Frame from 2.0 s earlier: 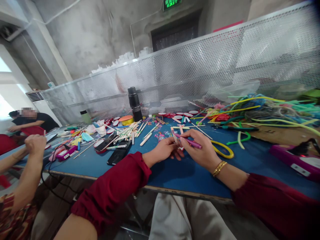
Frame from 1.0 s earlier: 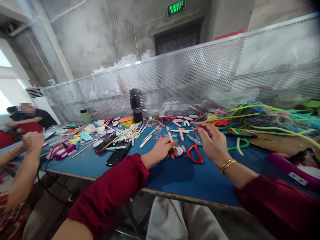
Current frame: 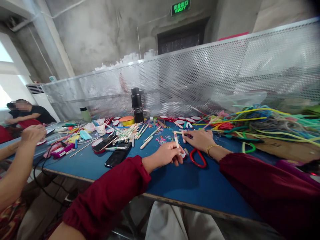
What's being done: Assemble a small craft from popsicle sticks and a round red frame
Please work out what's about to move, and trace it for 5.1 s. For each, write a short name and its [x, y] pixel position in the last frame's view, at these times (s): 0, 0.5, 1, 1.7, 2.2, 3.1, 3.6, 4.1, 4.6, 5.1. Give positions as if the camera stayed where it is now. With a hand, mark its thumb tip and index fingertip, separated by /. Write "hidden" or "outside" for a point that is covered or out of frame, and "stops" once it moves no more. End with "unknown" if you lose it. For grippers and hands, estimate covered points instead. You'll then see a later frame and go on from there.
wooden popsicle stick: [177, 141] [177, 142] [177, 142] [177, 143] [181, 144] [182, 147] stops
teal marker: [186, 124] [186, 124] [184, 126] [193, 111] [205, 152] [202, 156] stops
left hand: [182, 150]/[183, 153] [183, 151]/[184, 154] [183, 151]/[185, 154] [182, 151]/[184, 154] [190, 149]/[188, 155] [193, 152]/[189, 161] [193, 152]/[189, 160] [192, 151]/[187, 160] [195, 152]/[187, 160] [195, 153]/[188, 161]
right hand: [183, 136]/[185, 134] [185, 132]/[189, 132] [181, 123]/[181, 120] [189, 113]/[193, 114] [196, 146]/[196, 147] [193, 151]/[194, 153] stops

